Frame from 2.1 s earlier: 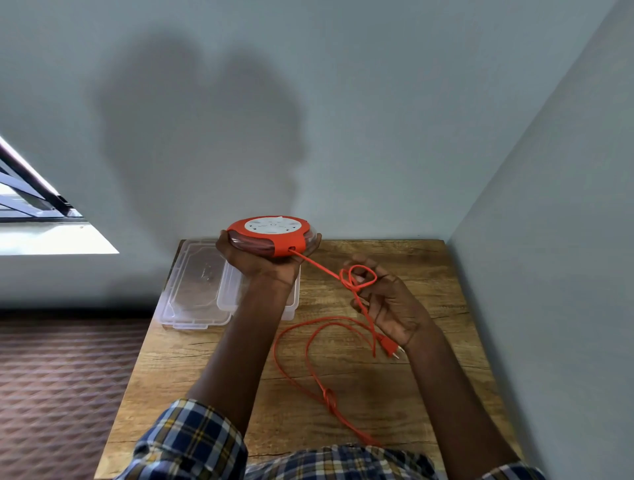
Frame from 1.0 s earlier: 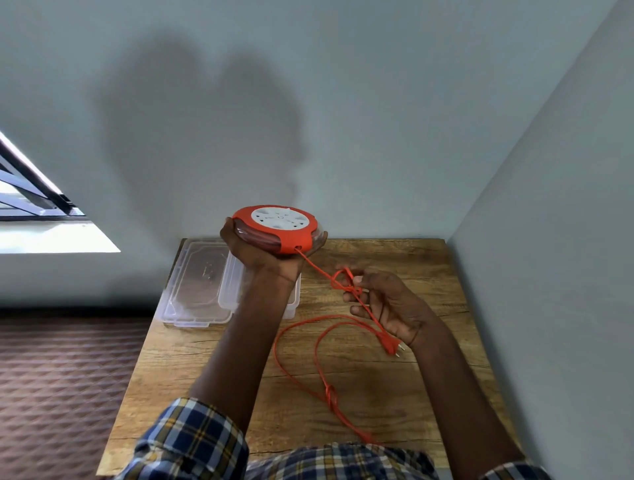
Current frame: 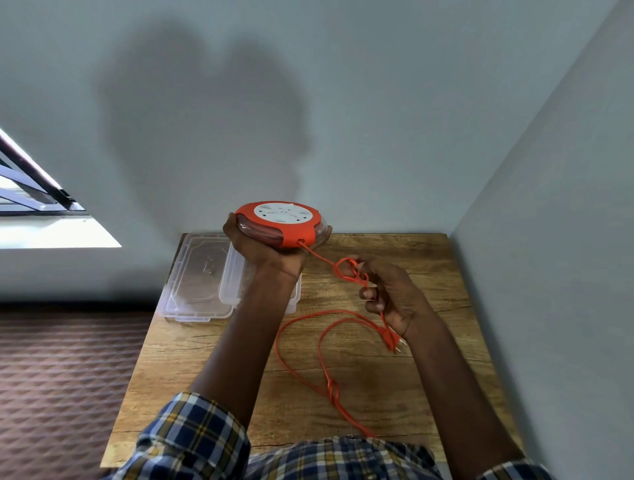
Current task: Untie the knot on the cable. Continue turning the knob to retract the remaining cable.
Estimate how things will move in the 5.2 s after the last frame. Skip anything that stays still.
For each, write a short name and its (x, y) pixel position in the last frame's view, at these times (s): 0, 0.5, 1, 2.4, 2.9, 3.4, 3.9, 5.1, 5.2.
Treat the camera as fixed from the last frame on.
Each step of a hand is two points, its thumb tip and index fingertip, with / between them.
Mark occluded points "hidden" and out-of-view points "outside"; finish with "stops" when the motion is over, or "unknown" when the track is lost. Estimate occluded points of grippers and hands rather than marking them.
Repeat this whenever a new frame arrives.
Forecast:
orange round power strip reel with cable: (279, 224) (275, 223) (268, 225) (271, 225) (261, 223) (268, 215) (268, 228) (320, 241) (319, 238)
left hand: (245, 207)/(285, 196) (239, 206)/(284, 195) (233, 214)/(277, 203) (237, 210)/(280, 201) (225, 212)/(269, 200) (232, 204)/(273, 190) (231, 210)/(277, 201) (314, 192)/(337, 216) (311, 192)/(336, 215)
right hand: (358, 270)/(347, 261) (378, 251)/(373, 258) (375, 256)/(374, 264) (374, 259)/(361, 258) (403, 257)/(401, 281) (308, 275)/(311, 229) (336, 270)/(343, 286) (316, 243)/(340, 212) (316, 241)/(339, 211)

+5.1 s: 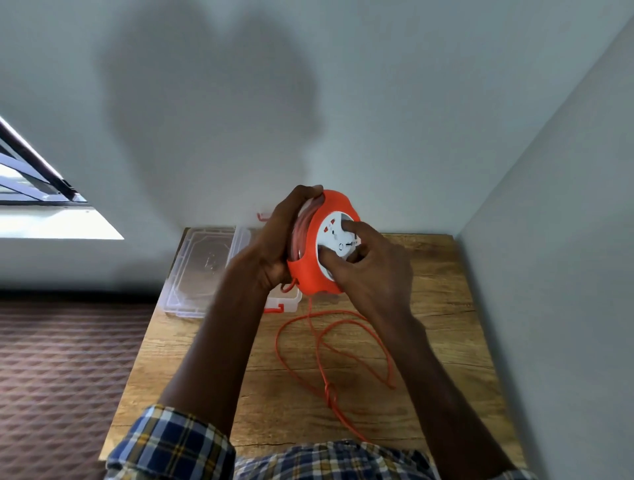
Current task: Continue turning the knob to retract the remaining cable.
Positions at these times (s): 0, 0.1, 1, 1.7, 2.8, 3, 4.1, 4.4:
right hand: (321, 245)/(346, 213) (321, 243)/(345, 212) (350, 266)/(316, 243) (345, 242)/(351, 217) (346, 265)/(323, 240) (347, 262)/(323, 235) (319, 258)/(340, 216) (330, 229)/(356, 217)

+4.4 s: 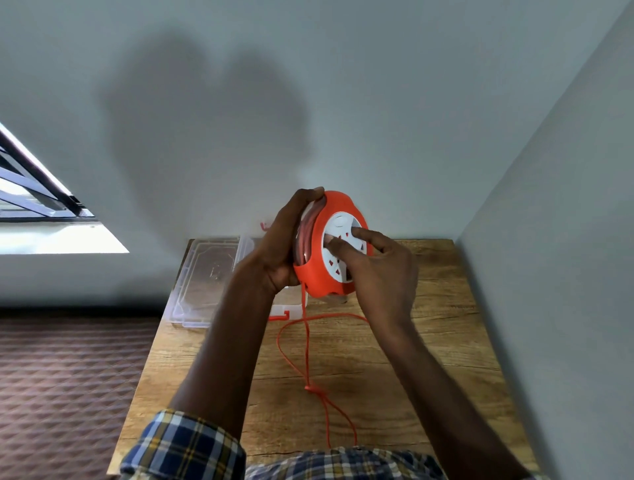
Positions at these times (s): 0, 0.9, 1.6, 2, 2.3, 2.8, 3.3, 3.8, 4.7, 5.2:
orange round power strip reel with cable: (331, 243) (333, 241) (329, 250) (331, 244) (314, 222) (277, 232) (263, 226) (268, 233) (276, 231) (278, 229)
left hand: (322, 195)/(352, 216) (322, 193)/(354, 214) (322, 201)/(350, 226) (322, 195)/(349, 216) (282, 185)/(325, 192) (246, 217)/(280, 209) (227, 213)/(268, 199) (233, 221)/(272, 208) (241, 218)/(277, 206) (244, 217)/(280, 204)
right hand: (333, 233)/(358, 222) (330, 238)/(357, 214) (347, 278)/(326, 243) (324, 254)/(348, 216) (362, 233)/(366, 218) (319, 260)/(321, 264) (360, 269)/(342, 262) (316, 281)/(308, 252) (341, 283)/(313, 263) (335, 274)/(326, 273)

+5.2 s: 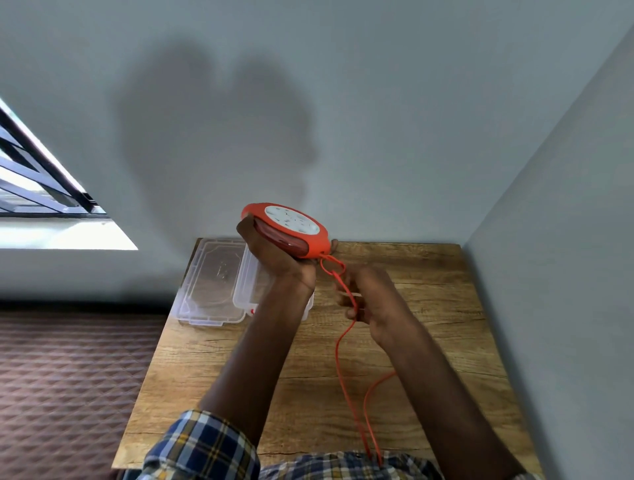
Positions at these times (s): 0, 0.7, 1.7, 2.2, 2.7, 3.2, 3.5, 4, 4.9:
orange round power strip reel with cable: (287, 230) (292, 230) (274, 231) (323, 255) (339, 249) (346, 250) (343, 246) (335, 244) (336, 247)
left hand: (254, 217)/(289, 204) (260, 215)/(297, 202) (244, 217)/(282, 203) (314, 208)/(345, 237) (327, 207)/(357, 231) (336, 211)/(360, 229) (331, 205)/(356, 224) (322, 199)/(355, 222) (325, 202)/(355, 227)
right hand: (343, 275)/(333, 274) (343, 278)/(338, 270) (353, 254)/(353, 245) (338, 270)/(329, 243) (339, 261)/(359, 223) (344, 255)/(366, 225) (351, 240)/(364, 230) (349, 264)/(343, 227) (360, 250)/(362, 226)

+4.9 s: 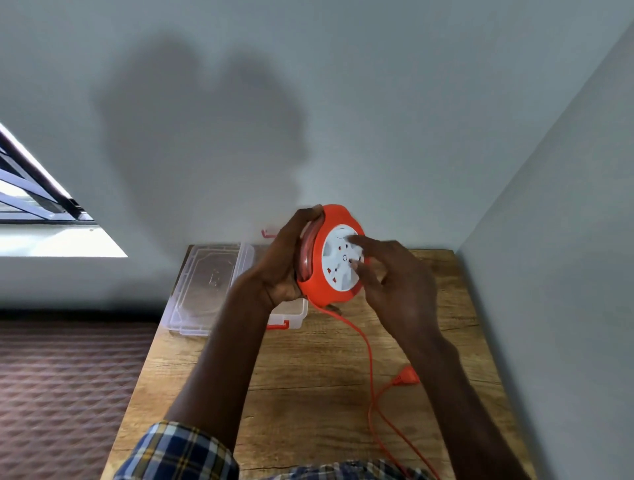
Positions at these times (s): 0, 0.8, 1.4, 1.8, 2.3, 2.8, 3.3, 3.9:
left hand: (319, 210)/(349, 235) (330, 218)/(357, 243) (324, 217)/(352, 246) (331, 219)/(359, 248) (320, 213)/(350, 242) (326, 218)/(353, 242) (320, 207)/(346, 233) (330, 217)/(357, 240)
right hand: (355, 259)/(357, 234) (338, 254)/(363, 238) (345, 286)/(329, 253) (335, 254)/(359, 238) (347, 282)/(326, 255) (333, 254)/(355, 246) (343, 273)/(343, 239) (337, 255)/(362, 242)

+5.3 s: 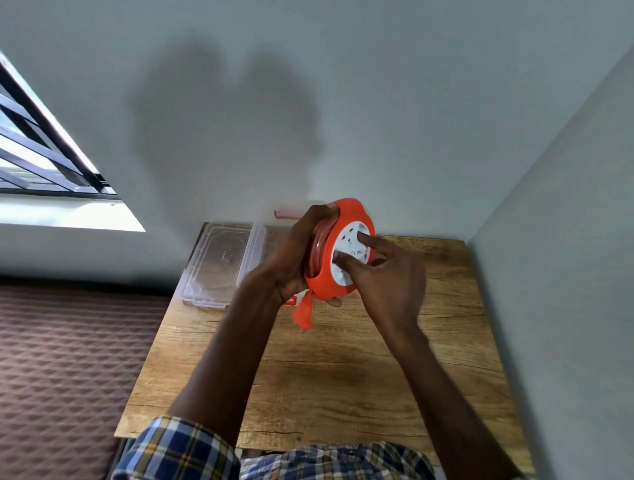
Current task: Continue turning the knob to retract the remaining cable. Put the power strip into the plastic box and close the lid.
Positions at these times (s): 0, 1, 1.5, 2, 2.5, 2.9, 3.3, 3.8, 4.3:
orange round power strip reel with cable: (340, 248) (315, 255) (286, 240) (287, 250) (290, 257) (297, 266) (297, 275) stops
clear plastic box with red latches: (271, 247) (271, 247) (271, 247) (271, 247) (271, 247) (271, 247) (278, 246) (297, 269) (330, 296)
left hand: (335, 211)/(361, 236) (280, 238)/(294, 241) (269, 249)/(266, 232) (259, 238)/(254, 239) (265, 243)/(257, 246) (277, 264)/(271, 266) (259, 255)/(236, 259) (250, 272)/(248, 273) (283, 262)/(291, 266)
right hand: (337, 250)/(366, 229) (350, 247)/(359, 236) (310, 247)/(309, 247) (292, 224)/(300, 213) (285, 250)/(294, 231) (287, 255)/(296, 243) (300, 233)/(293, 203) (345, 245)/(351, 240) (386, 297)/(394, 300)

